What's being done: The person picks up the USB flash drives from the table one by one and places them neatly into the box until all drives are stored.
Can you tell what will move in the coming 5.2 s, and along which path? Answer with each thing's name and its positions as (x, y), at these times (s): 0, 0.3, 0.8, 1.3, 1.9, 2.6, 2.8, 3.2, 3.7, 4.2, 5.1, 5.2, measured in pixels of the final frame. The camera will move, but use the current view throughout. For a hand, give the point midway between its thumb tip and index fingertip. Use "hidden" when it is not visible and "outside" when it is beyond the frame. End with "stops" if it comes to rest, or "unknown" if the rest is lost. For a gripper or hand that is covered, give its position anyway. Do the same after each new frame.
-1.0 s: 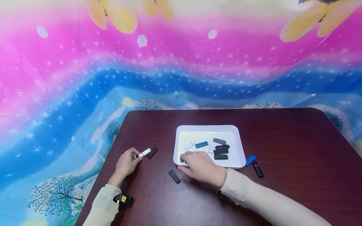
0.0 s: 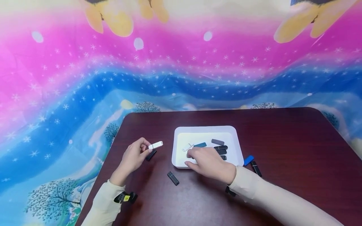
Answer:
white USB flash drive: (156, 145) (165, 142) (174, 139) (184, 140) (200, 148) stops
left hand: (152, 149) (161, 146) (171, 142) (183, 141) (197, 148) (198, 151) (199, 151) (202, 147) (208, 148) (220, 152) (234, 161) (235, 162)
right hand: (189, 161) (196, 160) (204, 155) (212, 153) (217, 151) (219, 154) (220, 153) (231, 147) (246, 145) (260, 155) (263, 178) (262, 177)

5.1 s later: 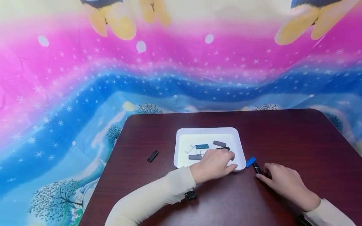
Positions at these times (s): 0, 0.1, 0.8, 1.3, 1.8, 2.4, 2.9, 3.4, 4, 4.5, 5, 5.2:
black USB drive with silver band: (257, 169) (258, 169) (257, 171) (259, 169) (265, 163) (266, 156) (261, 152) (244, 145) (225, 140) (212, 136) (208, 139) (207, 139)
left hand: (236, 163) (237, 163) (237, 164) (241, 165) (242, 163) (236, 157) (227, 153) (215, 150) (202, 144) (195, 140) stops
right hand: (265, 179) (265, 179) (264, 179) (267, 178) (272, 171) (272, 165) (266, 160) (250, 152) (230, 145) (217, 140) (212, 140) (212, 141)

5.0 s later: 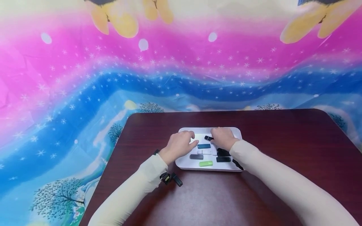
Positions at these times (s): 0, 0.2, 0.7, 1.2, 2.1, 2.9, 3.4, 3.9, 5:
left hand: (198, 140) (199, 141) (196, 140) (195, 143) (170, 144) (152, 154) (153, 159) (153, 159) (150, 155)
right hand: (214, 140) (214, 140) (215, 135) (216, 138) (214, 152) (192, 157) (186, 161) (186, 161) (187, 158)

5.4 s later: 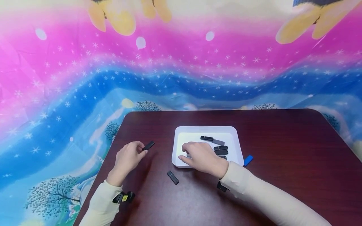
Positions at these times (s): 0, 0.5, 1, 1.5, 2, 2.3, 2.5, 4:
matte black USB flash drive: (148, 146) (150, 144) (155, 141) (162, 136) (178, 134) (186, 134) (189, 133) (193, 137)
left hand: (147, 151) (148, 149) (153, 145) (161, 141) (174, 138) (183, 137) (186, 136) (192, 137)
right hand: (184, 155) (186, 154) (191, 151) (202, 149) (211, 148) (215, 146) (216, 145) (216, 144)

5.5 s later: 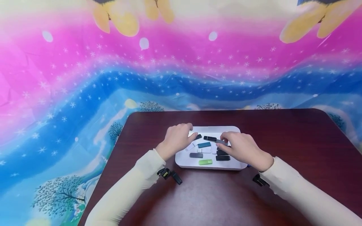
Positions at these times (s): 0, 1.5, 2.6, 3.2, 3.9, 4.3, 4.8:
blue USB flash drive: (253, 159) (253, 159) (253, 160) (253, 159) (259, 157) (264, 151) (266, 147)
left hand: (196, 133) (231, 157) (242, 165) (242, 167) (246, 170) (249, 166) (249, 162)
right hand: (222, 145) (260, 155) (257, 159) (256, 160) (266, 159) (271, 154) (273, 152)

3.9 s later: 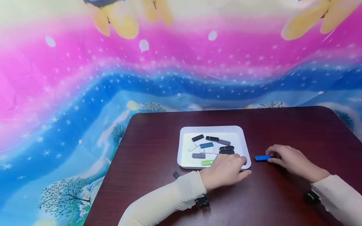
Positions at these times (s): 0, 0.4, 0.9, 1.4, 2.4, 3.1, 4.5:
blue USB flash drive: (262, 158) (267, 151) (269, 147) (266, 146) (257, 143) (244, 141) (226, 161)
left hand: (249, 170) (252, 167) (252, 162) (249, 159) (236, 154) (224, 148) (212, 156)
right hand: (270, 159) (275, 154) (277, 151) (275, 150) (266, 146) (252, 143) (232, 162)

